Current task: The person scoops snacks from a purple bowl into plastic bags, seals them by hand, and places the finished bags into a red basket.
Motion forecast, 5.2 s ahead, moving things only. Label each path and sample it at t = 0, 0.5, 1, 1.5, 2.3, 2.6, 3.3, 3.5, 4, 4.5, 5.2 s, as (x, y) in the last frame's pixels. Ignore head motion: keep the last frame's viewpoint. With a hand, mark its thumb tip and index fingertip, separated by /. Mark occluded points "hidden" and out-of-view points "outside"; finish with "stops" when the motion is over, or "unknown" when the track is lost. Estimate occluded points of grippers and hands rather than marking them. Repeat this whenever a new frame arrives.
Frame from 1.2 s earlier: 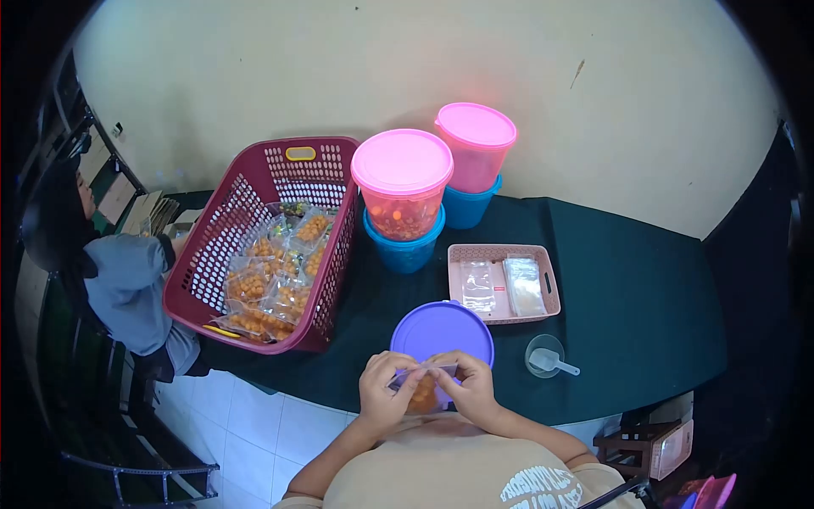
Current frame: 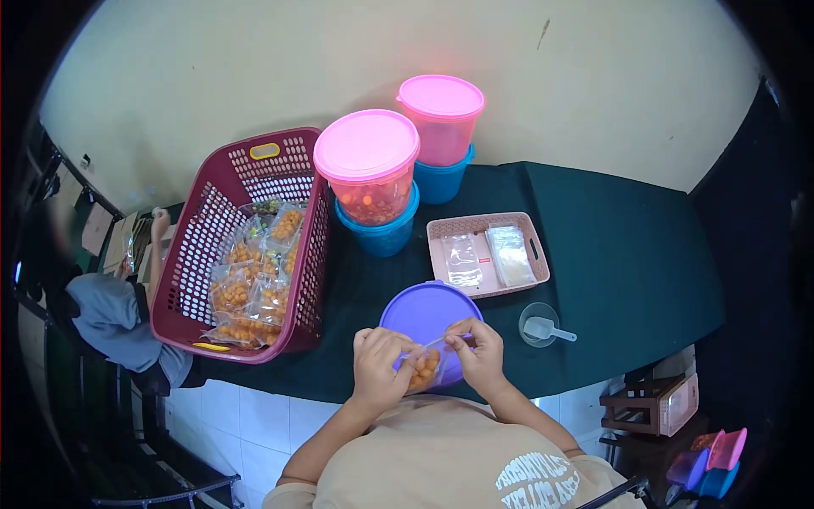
clear plastic bag of orange snacks: (424, 366) (428, 358) (422, 369) (438, 341) (437, 344) (436, 357) (427, 361) (435, 347) (408, 361) (430, 379) (416, 363)
left hand: (421, 352)/(412, 353) (424, 352)/(416, 352) (418, 352)/(409, 355) (417, 351)/(393, 325) (427, 354)/(412, 327) (432, 355)/(429, 351) (416, 363)/(403, 365) (403, 362)/(385, 351) (393, 379)/(395, 363) (406, 356)/(410, 356) (412, 355)/(405, 343)
right hand: (446, 336)/(451, 337) (437, 351)/(439, 345) (444, 350)/(449, 349) (456, 342)/(460, 338) (442, 347)/(449, 341) (440, 352)/(443, 344) (458, 341)/(459, 343) (459, 331)/(453, 333) (402, 355)/(420, 329) (436, 343)/(432, 339) (420, 367)/(415, 368)

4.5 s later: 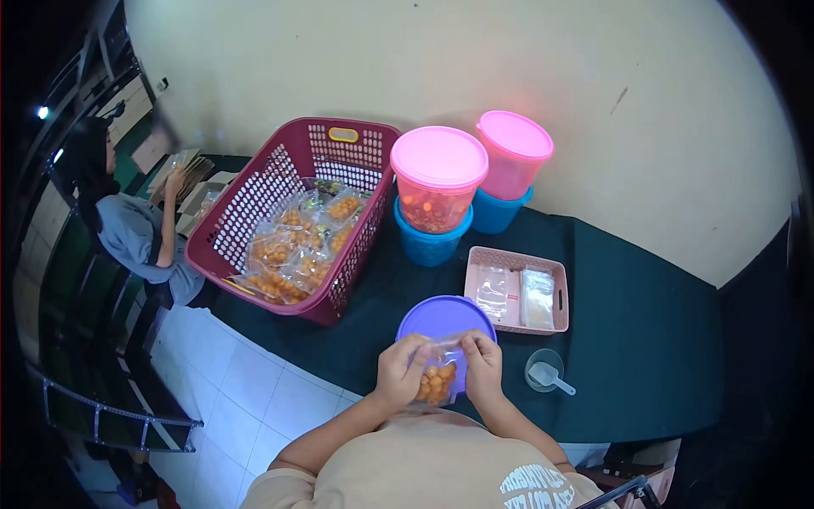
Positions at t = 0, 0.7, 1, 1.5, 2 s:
clear plastic bag of orange snacks: (438, 375) (428, 360) (427, 359) (384, 330) (261, 236)
left hand: (425, 346)/(427, 349) (428, 351)/(424, 340) (426, 355)/(421, 339) (384, 338)/(379, 306) (230, 226)/(236, 220)
right hand: (454, 345)/(451, 342) (431, 365)/(425, 366) (426, 367)/(421, 362) (398, 358)/(394, 345) (277, 236)/(287, 232)

